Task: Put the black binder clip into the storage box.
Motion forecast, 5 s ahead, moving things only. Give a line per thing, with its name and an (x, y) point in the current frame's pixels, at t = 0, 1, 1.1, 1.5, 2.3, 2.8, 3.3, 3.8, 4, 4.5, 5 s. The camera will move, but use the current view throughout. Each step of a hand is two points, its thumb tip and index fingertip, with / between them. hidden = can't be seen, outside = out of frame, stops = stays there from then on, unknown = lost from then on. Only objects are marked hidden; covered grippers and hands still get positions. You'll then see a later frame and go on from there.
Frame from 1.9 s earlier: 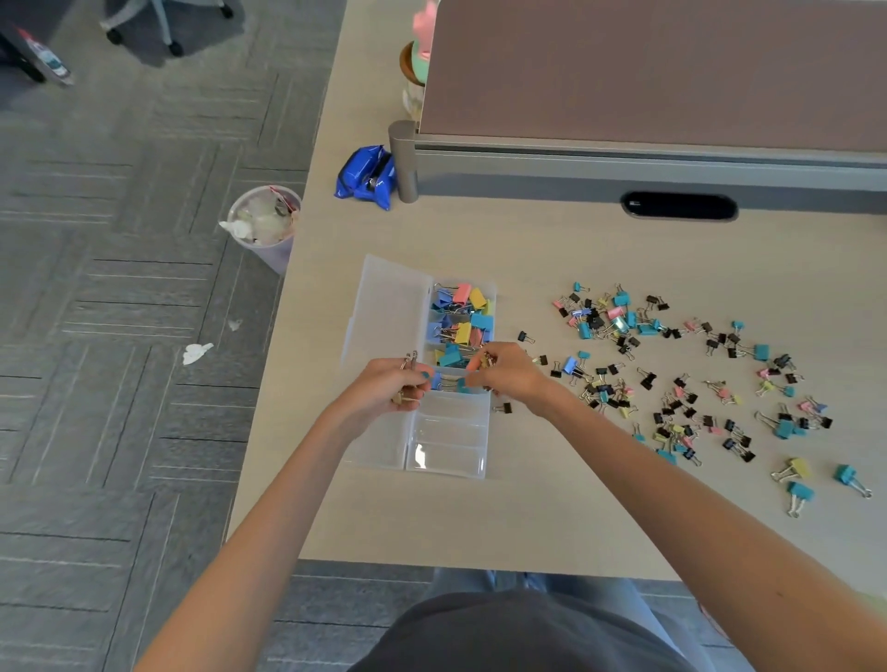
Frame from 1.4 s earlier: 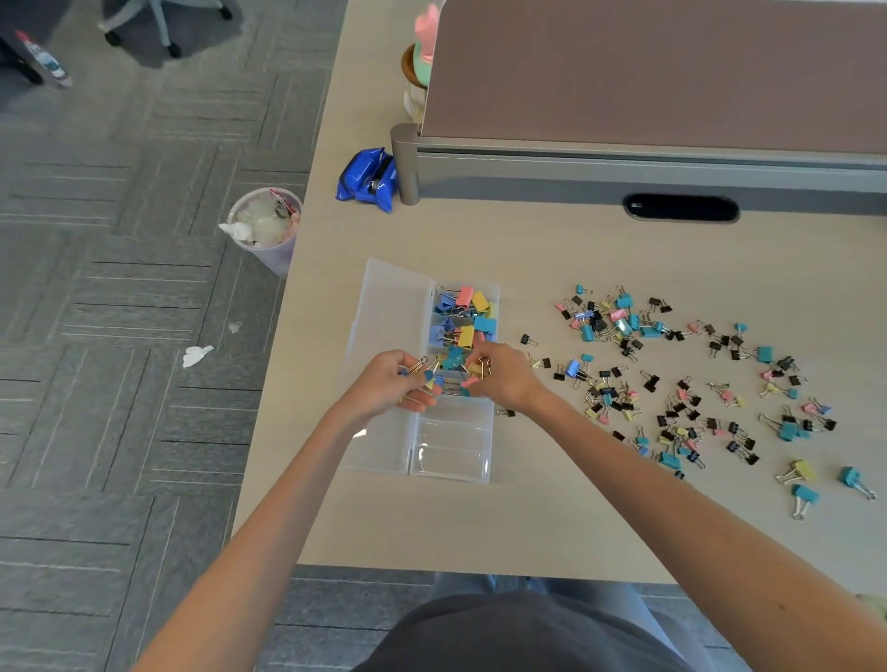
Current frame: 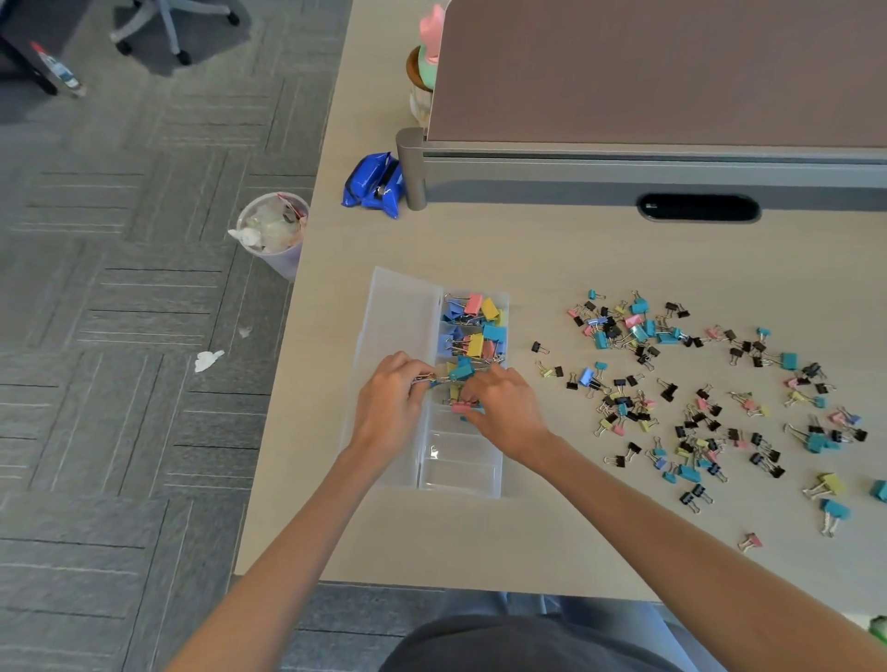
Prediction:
blue binder clip: (586, 376) (586, 376) (586, 376) (586, 376) (586, 376) (586, 376) (586, 376) (586, 376) (583, 365) (609, 342) hidden
handful of colored binder clips: (430, 380) (466, 395) (467, 396) hidden hidden (446, 398) stops
handful of yellow binder clips: (462, 399) (486, 397) stops
left hand: (421, 381)/(433, 375) (466, 394)/(474, 382) (467, 394)/(475, 378) (475, 397)/(479, 374) (480, 406)/(490, 377) (544, 404)/(555, 392) (581, 392)/(600, 372) (583, 376)/(596, 357) (580, 367)/(589, 353) (607, 338)/(623, 331) (602, 348)/(591, 324)
right hand: (459, 407)/(466, 396) (523, 376)/(506, 372) (524, 379)/(508, 374) (518, 388)/(507, 383) (542, 397)/(527, 390) (591, 398)/(577, 390) (662, 399)/(651, 391) (673, 346)/(639, 328) (667, 337)/(630, 319) (665, 326)/(646, 322) (661, 331)/(663, 321)

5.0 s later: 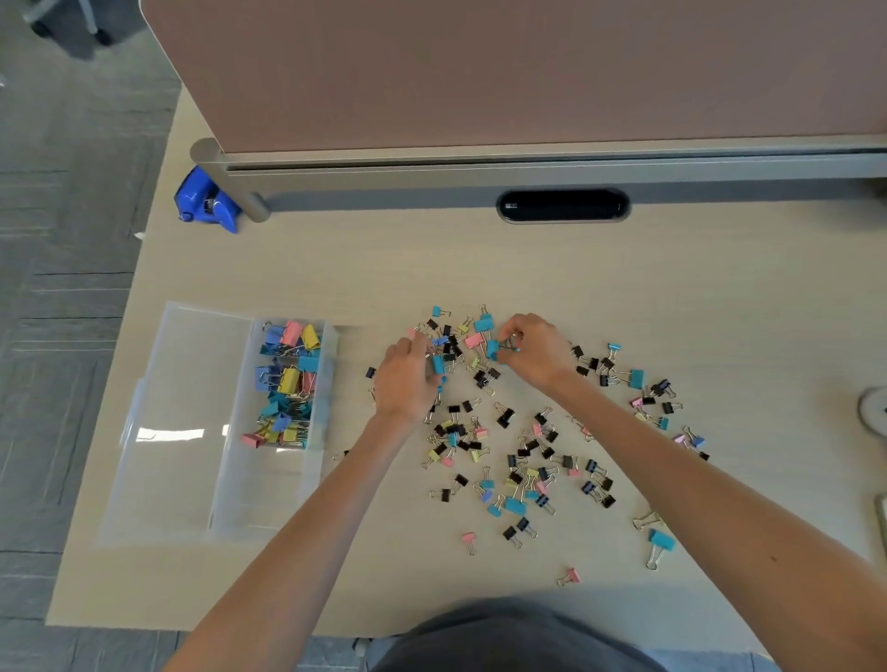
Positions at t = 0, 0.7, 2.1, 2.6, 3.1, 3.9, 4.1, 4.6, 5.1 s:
bunch of teal binder clips: (493, 348) (493, 355) (512, 360) (547, 366) (586, 372) (579, 432) (578, 465) (617, 484) (652, 497)
bunch of teal binder clips: (438, 364) (427, 361) (464, 348) (484, 323) (487, 320) (479, 423) (483, 454) (494, 470) (526, 504)
left hand: (437, 372)/(427, 346) (428, 366)/(428, 352) (476, 342)/(486, 331) (491, 320)/(463, 323) (493, 319)/(478, 324) (490, 397)/(492, 417) (509, 431)/(494, 454) (510, 477)/(502, 500) (533, 498)/(502, 498)
right hand: (496, 353)/(501, 341) (499, 357)/(494, 342) (501, 357)/(528, 350) (521, 344)/(534, 354) (557, 358)/(560, 358) (554, 402)/(560, 440) (555, 441)/(558, 469) (578, 487)/(586, 496) (625, 488)/(630, 496)

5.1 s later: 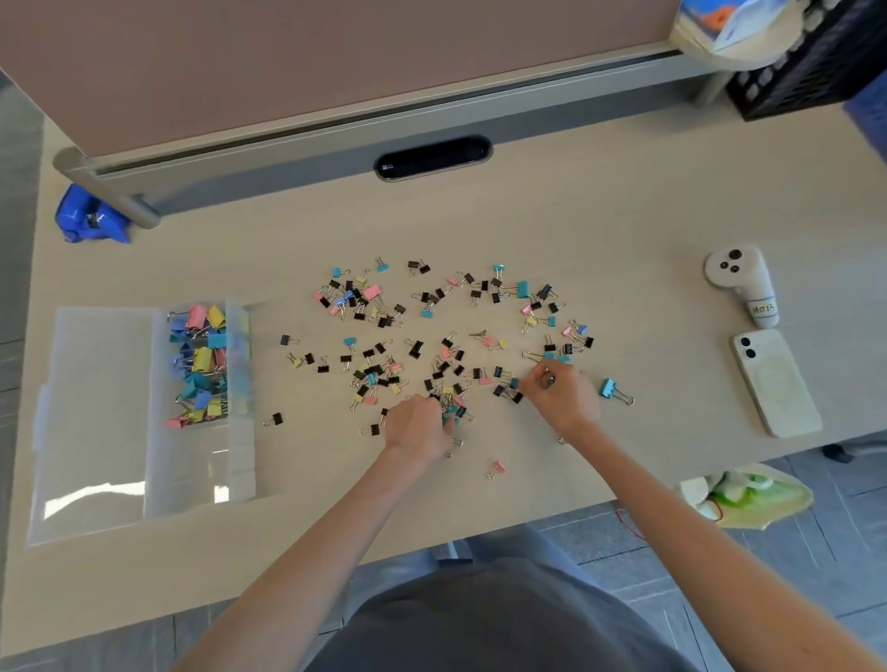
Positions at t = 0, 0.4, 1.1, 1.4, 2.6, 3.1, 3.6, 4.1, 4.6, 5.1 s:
blue binder clip: hidden hidden hidden hidden hidden hidden (97, 444) (166, 439) hidden hidden
bunch of teal binder clips: (546, 378) (550, 360) (564, 370) (546, 353) (258, 412) (214, 420) (201, 439) stops
bunch of teal binder clips: (446, 417) (450, 396) (458, 353) (440, 335) (103, 432) (73, 445) (35, 486) (123, 464) (126, 456) (126, 456)
left hand: (450, 409)/(425, 418) (464, 386)/(436, 396) (471, 346)/(490, 351) (455, 318)/(465, 337) (173, 423)/(167, 430) (147, 435)/(154, 447) (117, 448)/(138, 445) (176, 441)/(175, 450) (179, 456)/(186, 423) (156, 444)/(167, 435)
right hand: (523, 378)/(530, 383) (553, 365)/(561, 344) (535, 351)/(535, 356) (522, 338)/(509, 347) (218, 411)/(211, 409) (194, 434)/(211, 416) (207, 450)/(200, 419) (235, 424)/(205, 390) (231, 412)/(206, 405) (202, 432)/(176, 415)

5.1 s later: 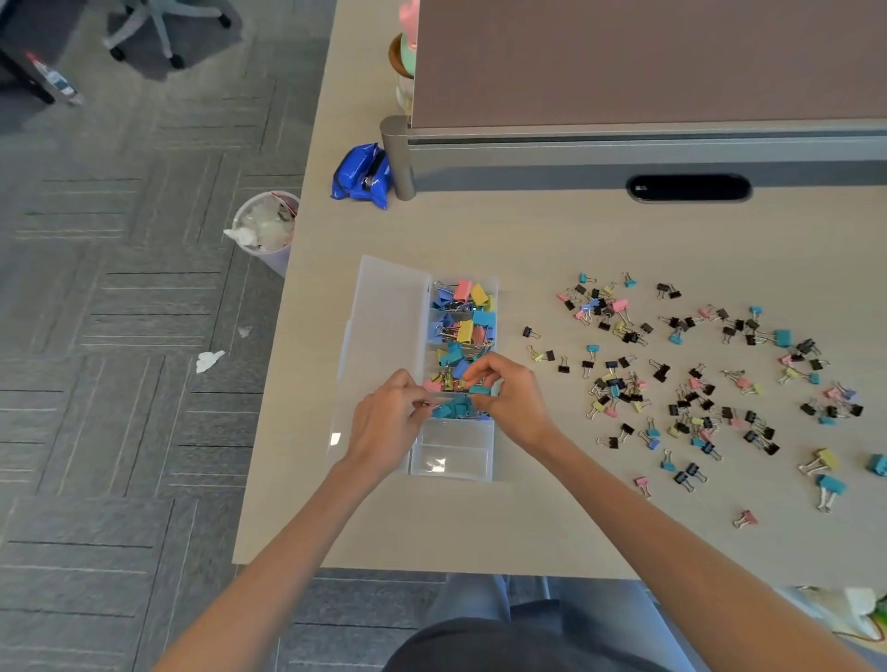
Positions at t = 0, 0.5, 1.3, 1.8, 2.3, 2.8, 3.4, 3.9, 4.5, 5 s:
bunch of teal binder clips: (457, 407) (456, 407) (455, 408) (439, 407) stops
left hand: (428, 402)/(434, 396) (427, 399)/(443, 391) (408, 391)/(413, 377) (428, 381)/(427, 356) (419, 390)/(428, 368) (404, 393)/(418, 381) (523, 370)/(531, 364) (635, 334)/(644, 327) (639, 301)/(613, 300) (648, 301)/(629, 296)
right hand: (476, 402)/(466, 380) (483, 409)/(473, 405) (467, 402)/(463, 390) (446, 413)/(440, 401) (462, 399)/(455, 404) (456, 393)/(457, 402) (555, 370)/(553, 376) (711, 347)/(707, 355) (725, 346)/(719, 350) (734, 350)/(726, 353)

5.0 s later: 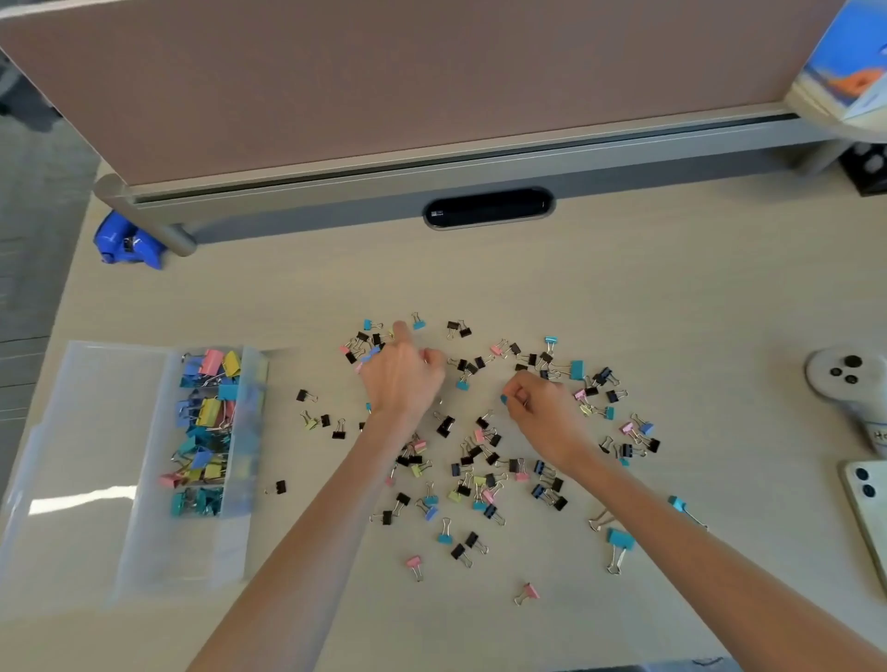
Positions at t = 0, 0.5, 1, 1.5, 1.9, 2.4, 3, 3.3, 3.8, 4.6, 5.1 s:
large yellow binder clip: (617, 509) (617, 509) (617, 509) (617, 509) (617, 509) (624, 507) hidden hidden hidden hidden (174, 504)
large teal binder clip: (619, 540) (619, 540) (619, 540) (612, 535) (619, 536) (575, 508) (496, 499) (426, 488) hidden hidden hidden
large teal binder clip: (678, 504) (678, 504) (678, 504) (678, 502) (665, 502) (633, 498) (544, 477) (497, 466) (308, 455) (212, 481) (222, 477)
medium teal binder clip: (577, 370) (588, 394) (602, 422) hidden hidden hidden hidden hidden hidden hidden hidden
left hand: (420, 350)/(404, 344) (486, 429)/(512, 433) (526, 460)/(543, 467) (645, 540)/(605, 509) (639, 542)/(610, 521) (598, 507)/(586, 504) (493, 484)/(502, 513) (419, 471)/(425, 504) (235, 462)/(236, 491) (129, 505)/(135, 509) (146, 502)/(160, 482)
right hand: (513, 395)/(506, 400) (591, 376)/(563, 359) (605, 424)/(586, 400) (666, 511)/(674, 483) (668, 515)/(675, 494) (621, 528)/(618, 484) (573, 499)/(572, 489) (496, 467)/(493, 466) (286, 462)/(289, 465) (190, 488)/(186, 485) (208, 492)/(193, 487)

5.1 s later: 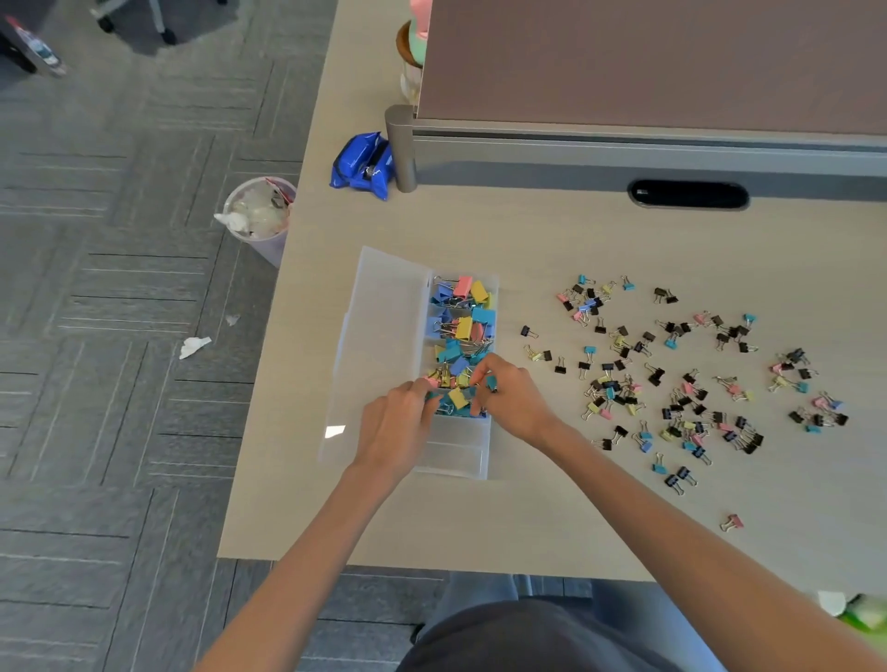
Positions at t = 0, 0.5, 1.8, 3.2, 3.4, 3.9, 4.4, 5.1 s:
large teal binder clip: (491, 382) (492, 378) (508, 360) hidden (519, 345) (507, 346) (486, 360) hidden
left hand: (435, 391)/(434, 379) (439, 398)/(428, 377) (423, 340)/(418, 327) (428, 368)/(434, 364) (449, 377)/(453, 371) (434, 377)/(459, 354) (430, 363)/(442, 344) (400, 379)/(437, 337)
right hand: (484, 392)/(474, 385) (484, 395)/(475, 383) (502, 363)/(500, 360) (511, 374)/(504, 347) (532, 360)/(513, 339) (517, 351)/(508, 339) (492, 367)/(488, 355) (464, 370)/(463, 363)

